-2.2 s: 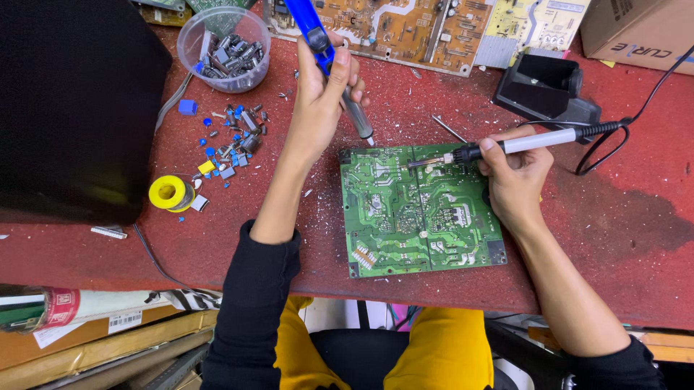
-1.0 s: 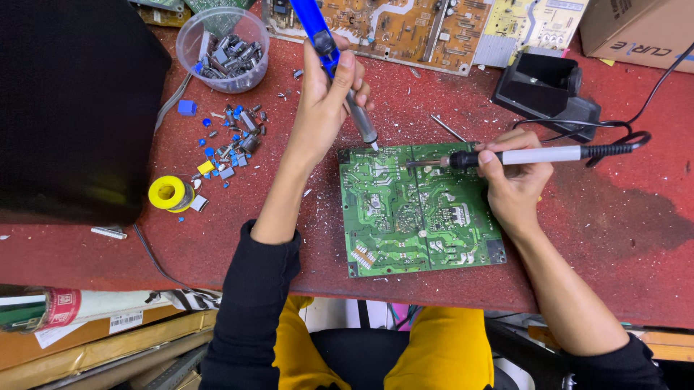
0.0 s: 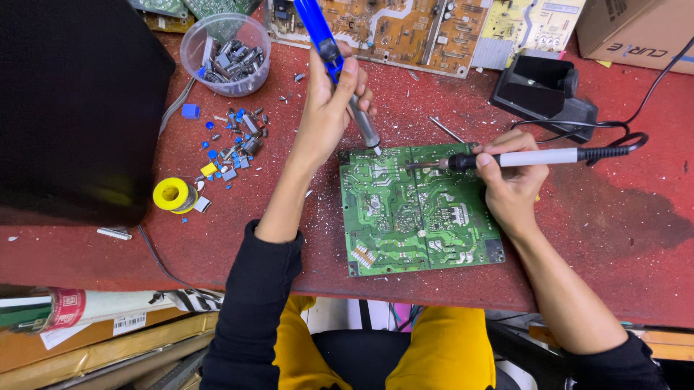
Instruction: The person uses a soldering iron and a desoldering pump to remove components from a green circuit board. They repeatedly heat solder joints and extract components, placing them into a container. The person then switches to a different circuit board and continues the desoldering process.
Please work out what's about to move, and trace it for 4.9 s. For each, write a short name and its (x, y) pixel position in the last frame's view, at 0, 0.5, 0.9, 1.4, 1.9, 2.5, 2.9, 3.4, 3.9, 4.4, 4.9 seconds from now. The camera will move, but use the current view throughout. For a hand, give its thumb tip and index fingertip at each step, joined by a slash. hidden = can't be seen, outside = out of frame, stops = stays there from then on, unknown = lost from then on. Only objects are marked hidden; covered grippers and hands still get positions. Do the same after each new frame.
blue and silver desoldering pump: (335, 67) (351, 81) (347, 79) (337, 77) (363, 85) (362, 84) (358, 79) (364, 86) (393, 103) (333, 94) (317, 93)
left hand: (355, 64)/(352, 55) (350, 67)/(364, 67) (348, 63)/(360, 63) (350, 70)/(348, 57) (374, 88)/(379, 64) (375, 84)/(375, 65) (371, 82)/(371, 60) (376, 88)/(376, 66) (407, 109)/(412, 91) (266, 69)/(336, 90) (292, 66)/(313, 71)

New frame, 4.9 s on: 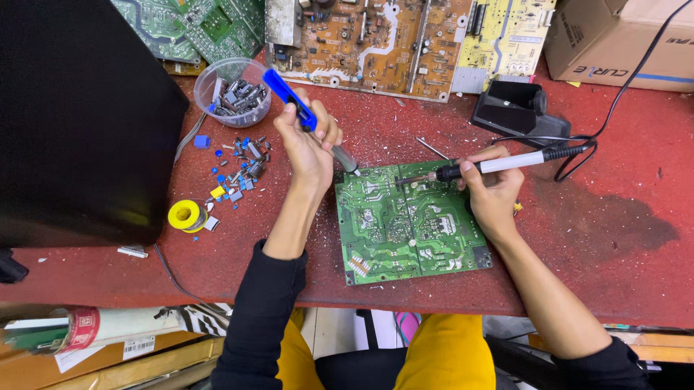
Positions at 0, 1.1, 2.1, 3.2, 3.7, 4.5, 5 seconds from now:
blue and silver desoldering pump: (311, 122) (308, 110) (308, 109) (291, 119) (294, 118) stops
white and black soldering iron: (488, 166) (483, 171) (484, 172) (516, 161) (495, 167) (480, 177) (478, 193)
left hand: (289, 102)/(308, 105) (319, 104)/(317, 97) (321, 106)/(322, 99) (289, 98)/(291, 93) (294, 97)/(297, 97) stops
right hand: (463, 162)/(470, 161) (460, 166)/(467, 167) (457, 168)/(467, 169) (500, 151)/(503, 157) (476, 160)/(480, 165) (455, 171)/(462, 171) (446, 187)/(457, 188)

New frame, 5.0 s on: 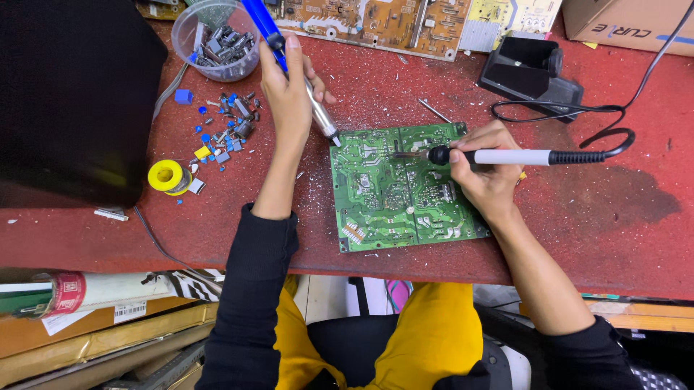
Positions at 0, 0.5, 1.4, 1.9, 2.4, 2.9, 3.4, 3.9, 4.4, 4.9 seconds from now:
blue and silver desoldering pump: (291, 66) (292, 66) (293, 67) (293, 68) (295, 69) (317, 103) (320, 132) (336, 92) (318, 73) (317, 73)
white and black soldering iron: (488, 156) (497, 145) (491, 155) (492, 153) (494, 147) (555, 127) (577, 121) (587, 119) (592, 122) (576, 120)
green circuit board: (409, 187) (409, 187) (409, 187) (409, 187) (409, 187) (409, 187) (410, 187) (419, 163) (413, 146) (412, 147)
left hand: (293, 42)/(292, 41) (297, 42)/(299, 46) (301, 41)/(302, 46) (301, 43)/(302, 52) (302, 44)/(303, 49) (346, 90)/(331, 97) (347, 144)/(333, 142) (363, 101)/(361, 90) (348, 82)/(343, 75) (347, 82)/(344, 77)
right hand: (453, 149)/(464, 150) (472, 136)/(479, 138) (458, 148)/(470, 147) (456, 147)/(470, 146) (460, 139)/(472, 140) (533, 111)/(537, 118) (569, 104)/(568, 113) (587, 105)/(585, 113) (595, 109)/(586, 116) (576, 110)/(573, 115)

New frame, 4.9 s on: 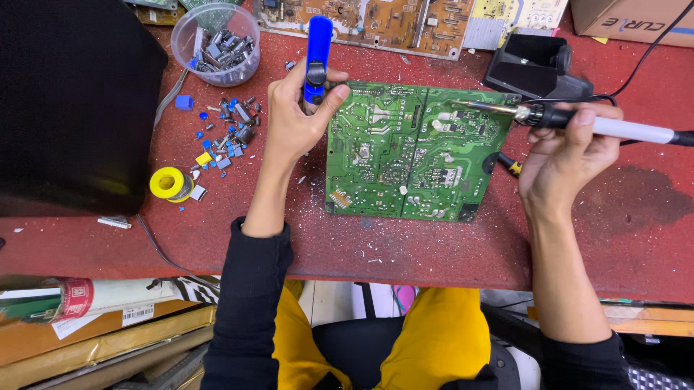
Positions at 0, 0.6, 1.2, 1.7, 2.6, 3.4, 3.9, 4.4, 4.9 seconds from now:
blue and silver desoldering pump: (316, 78) (312, 89) (326, 124) (315, 119) (311, 191) (321, 47) (300, 55) (305, 60) (323, 70)
white and black soldering iron: (586, 121) (561, 127) (509, 139) (551, 110) (576, 112) (539, 114) (528, 112) (536, 116) (532, 143)
green circuit board: (414, 152) (407, 153) (416, 177) (418, 181) (411, 172) (380, 152) stops
left hand: (347, 86)/(344, 81) (342, 84)/(342, 68) (349, 137)/(346, 128) (343, 129)/(338, 121) (345, 187)/(338, 171) (340, 74)/(325, 49) (317, 41)/(301, 23) (311, 51)/(300, 33) (329, 56)/(314, 39)
right hand: (586, 111)/(583, 116) (550, 117)/(554, 117) (474, 130)/(484, 129) (535, 97)/(539, 104) (563, 97)/(564, 103) (526, 102)/(524, 110) (516, 105)/(517, 109) (514, 105)/(521, 113) (507, 128)/(514, 134)

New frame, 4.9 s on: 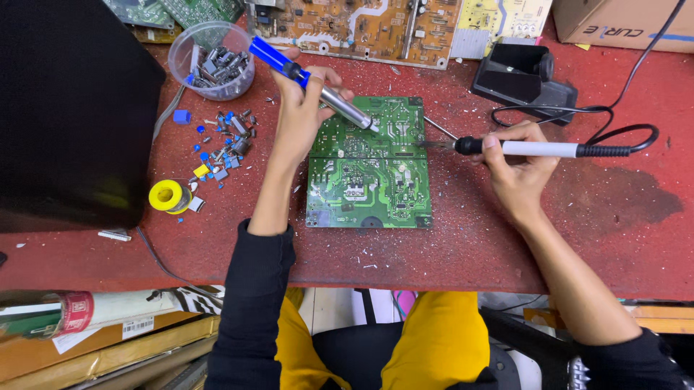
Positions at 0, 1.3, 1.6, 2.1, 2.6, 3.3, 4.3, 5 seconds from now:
blue and silver desoldering pump: (312, 85) (347, 100) (350, 100) (368, 100) (380, 92) (365, 85) (241, 59) (239, 63)
white and black soldering iron: (514, 148) (501, 180) (497, 184) (534, 173) (537, 173) (534, 164) (507, 170) (528, 161)
left hand: (317, 72)/(303, 55) (357, 93)/(344, 81) (365, 96)/(350, 79) (385, 99)/(376, 81) (400, 95)/(391, 76) (386, 86)/(381, 67) (245, 62)/(239, 80) (258, 56)/(241, 41)
right hand: (489, 135)/(497, 141) (480, 161)/(488, 171) (473, 166)/(483, 172) (516, 153)/(523, 160) (518, 151)/(526, 159) (515, 146)/(524, 152) (487, 154)/(493, 162) (508, 143)/(515, 149)

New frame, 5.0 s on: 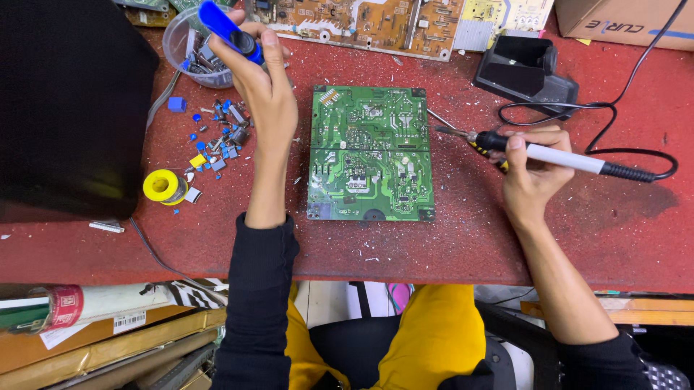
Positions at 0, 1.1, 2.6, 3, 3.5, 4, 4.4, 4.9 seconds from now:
blue and silver desoldering pump: (243, 43) (269, 44) (265, 41) (279, 68) (295, 108) (294, 119) (289, 128) (300, 129)
white and black soldering iron: (537, 152) (536, 156) (548, 150) (545, 143) (488, 193) (466, 232) (505, 245) (495, 253)
green circuit board: (371, 152) (371, 152) (371, 152) (371, 152) (371, 152) (372, 154) (374, 158) (384, 161)
left hand: (263, 35)/(245, 19) (286, 37)/(260, 19) (280, 36)/(263, 26) (297, 81)/(280, 83) (310, 117)/(303, 101) (310, 131)/(306, 123) (303, 143)/(306, 134) (316, 146)/(311, 139)
right hand: (517, 134)/(523, 139) (516, 140)/(523, 152) (524, 135)/(529, 147) (531, 128)/(537, 140) (469, 183)/(476, 171) (446, 217)/(455, 211) (490, 225)/(498, 222) (479, 238)/(494, 235)

